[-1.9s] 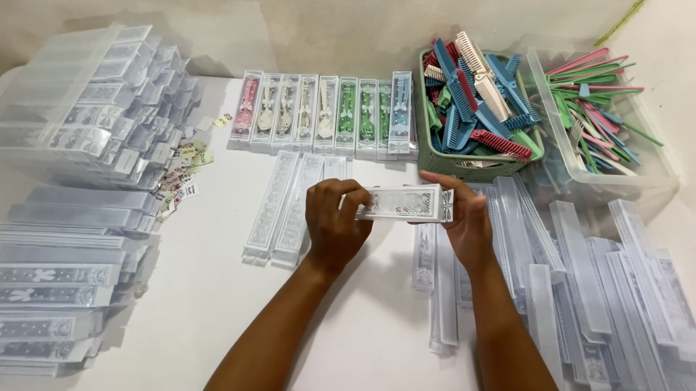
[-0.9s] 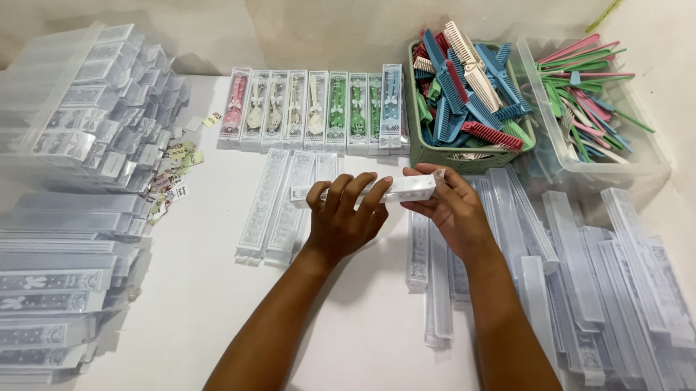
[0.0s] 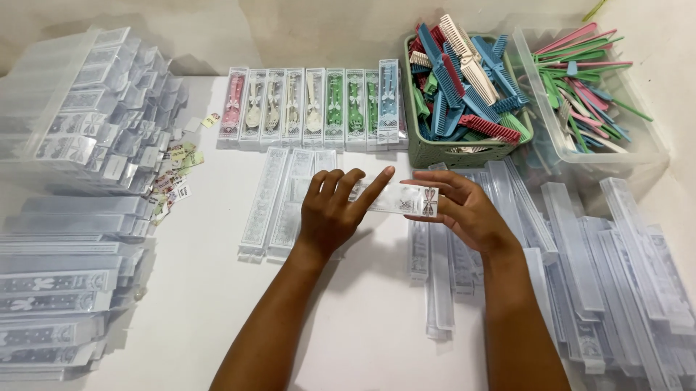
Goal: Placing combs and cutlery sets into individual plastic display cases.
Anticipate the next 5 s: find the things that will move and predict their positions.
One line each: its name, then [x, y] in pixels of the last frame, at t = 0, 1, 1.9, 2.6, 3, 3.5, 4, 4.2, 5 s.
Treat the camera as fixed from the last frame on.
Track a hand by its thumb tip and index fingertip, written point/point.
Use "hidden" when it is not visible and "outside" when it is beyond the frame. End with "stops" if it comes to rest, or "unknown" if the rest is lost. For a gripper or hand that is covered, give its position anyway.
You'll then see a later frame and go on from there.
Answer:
clear plastic display case: [372, 197] [354, 188] [349, 188] [353, 184] [351, 181] [350, 181] [353, 179] [344, 174] [348, 176]
green plastic fork: hidden hidden [655, 79] [446, 178] [395, 178] [356, 182] [355, 181] [347, 177] [350, 178]
left hand: [361, 183]/[388, 166] [382, 195]/[375, 163] [379, 196]/[368, 163] [377, 191]/[367, 161] [380, 191]/[369, 159] [378, 189]/[373, 160] [377, 189]/[377, 161] [373, 182]/[372, 158] [372, 185]/[373, 158]
right hand: [432, 197]/[418, 174] [545, 75]/[559, 78] [606, 75]/[648, 62] [451, 178]/[448, 168] [436, 171]/[444, 164] [425, 172]/[420, 173] [439, 169]/[408, 162] [439, 166]/[431, 163] [578, 83]/[584, 73]

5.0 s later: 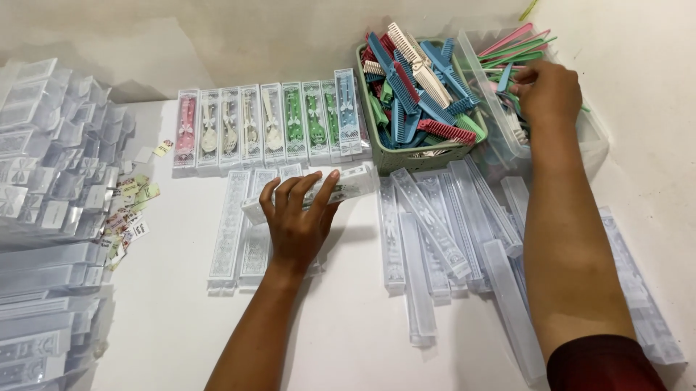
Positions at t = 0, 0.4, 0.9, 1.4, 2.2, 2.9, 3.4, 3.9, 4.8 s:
clear plastic display case: [313, 193] [313, 195] [311, 196] [315, 196] [314, 197] [316, 196] [319, 201] [323, 202] [341, 200]
green plastic spoon: hidden hidden [531, 64] [565, 36] [433, 172] [436, 180] [349, 199] [330, 203] [337, 203]
right hand: [517, 84]/[521, 75] [514, 93]/[522, 84] [540, 66]/[544, 57] [582, 23]/[585, 25] [457, 169]/[473, 164] [468, 174]/[483, 167] [397, 194]/[399, 179] [396, 197]/[393, 189] [378, 211]/[406, 168]

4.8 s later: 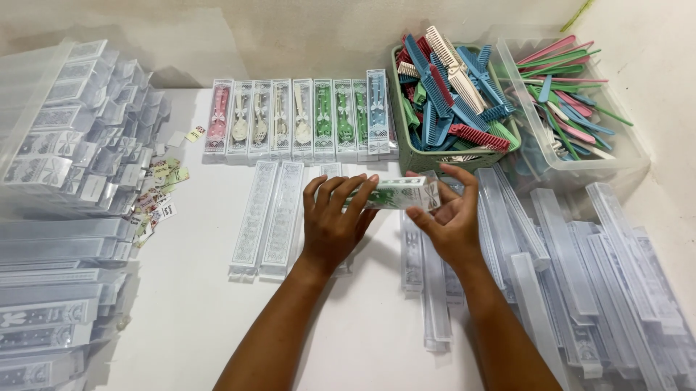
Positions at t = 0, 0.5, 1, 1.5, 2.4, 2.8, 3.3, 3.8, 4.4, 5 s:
clear plastic display case: [372, 194] [385, 197] [370, 188] [373, 187] [369, 184] [359, 183] [363, 178] [363, 179] [371, 184] [372, 187]
green plastic spoon: [368, 197] [376, 201] [369, 192] [370, 190] [365, 187] [361, 184] [362, 183] [363, 182] hidden hidden
green plastic chopstick: hidden hidden hidden hidden [472, 143] [417, 182] [483, 166] [470, 182] [453, 176] [420, 180]
left hand: [379, 202]/[373, 177] [386, 208]/[382, 181] [372, 199]/[372, 174] [373, 201]/[369, 174] [369, 198]/[361, 171] [362, 194]/[357, 169] [365, 192]/[359, 166] [365, 191]/[363, 165] [375, 199]/[373, 171] [378, 202]/[375, 173]
right hand: [409, 208]/[440, 167] [397, 204]/[421, 172] [498, 142]/[516, 126] [582, 96]/[584, 82] [493, 123]/[501, 118] [419, 174]/[426, 163] [468, 173]/[462, 151] [462, 196]/[433, 178] [451, 176]/[485, 165] [448, 180]/[468, 162]

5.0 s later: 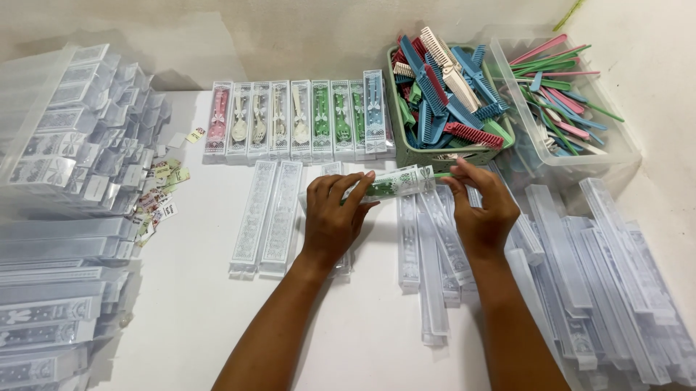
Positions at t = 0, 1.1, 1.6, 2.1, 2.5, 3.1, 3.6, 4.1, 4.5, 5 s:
green plastic chopstick: hidden hidden hidden hidden hidden hidden [568, 108] [561, 74] [597, 119] [476, 179]
right hand: [443, 180]/[463, 161] [433, 200]/[441, 156] [477, 165]/[486, 146] [555, 93]/[555, 90] [544, 120]/[561, 97] [558, 103]/[581, 74] [546, 121]/[568, 111] [574, 87]/[567, 79] [577, 115]/[602, 112] [457, 181]/[473, 170]

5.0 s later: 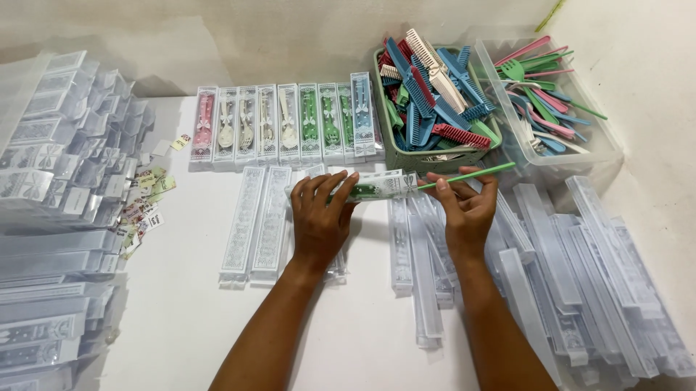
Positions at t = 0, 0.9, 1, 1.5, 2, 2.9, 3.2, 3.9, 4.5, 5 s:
clear plastic display case: [352, 189] [353, 189] [352, 189] [352, 189] [351, 191] [363, 159] [347, 128] [353, 114] stops
left hand: [357, 200]/[356, 176] [355, 200]/[355, 175] [357, 200]/[355, 176] [355, 200]/[356, 176] [362, 203]/[363, 176] [388, 229]/[379, 186] [359, 181]/[355, 157] [365, 161]/[350, 136] [357, 148]/[341, 131] [345, 206]/[306, 173]
right hand: [444, 181]/[459, 169] [422, 188]/[427, 178] [421, 190]/[423, 183] [414, 196]/[402, 190] [417, 190]/[420, 175] [391, 211]/[393, 199] [401, 200]/[395, 188] [419, 190]/[411, 186] stops

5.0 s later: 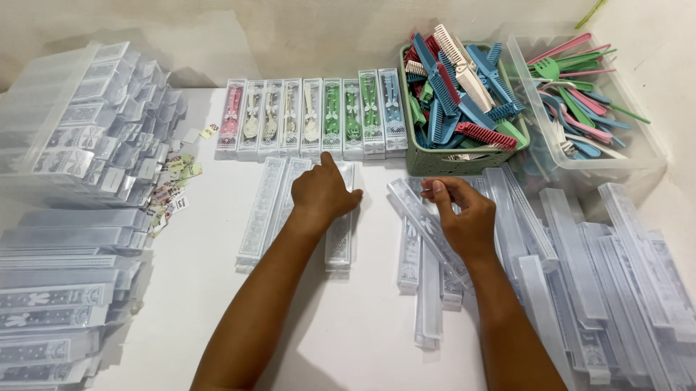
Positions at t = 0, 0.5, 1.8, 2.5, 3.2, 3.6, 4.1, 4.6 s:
clear plastic display case: [339, 216] [353, 167] [352, 188] [354, 186] [348, 187] [347, 186] [345, 181] [339, 180]
green plastic fork: [565, 80] [565, 80] [565, 80] [565, 80] [566, 89] [568, 96] [652, 57] [484, 178]
left hand: [359, 197]/[322, 163] [333, 142]/[298, 139] [374, 197]/[376, 166] [375, 196]/[374, 165] [373, 197]/[369, 166] [374, 197]/[368, 166] [372, 192]/[366, 161] [370, 188]/[361, 157]
right hand: [436, 185]/[430, 182] [403, 208]/[415, 177] [437, 181]/[420, 175] [606, 75]/[607, 73] [554, 110]/[568, 98] [549, 107]/[563, 98] [619, 63]/[624, 66] [504, 168]/[523, 157]

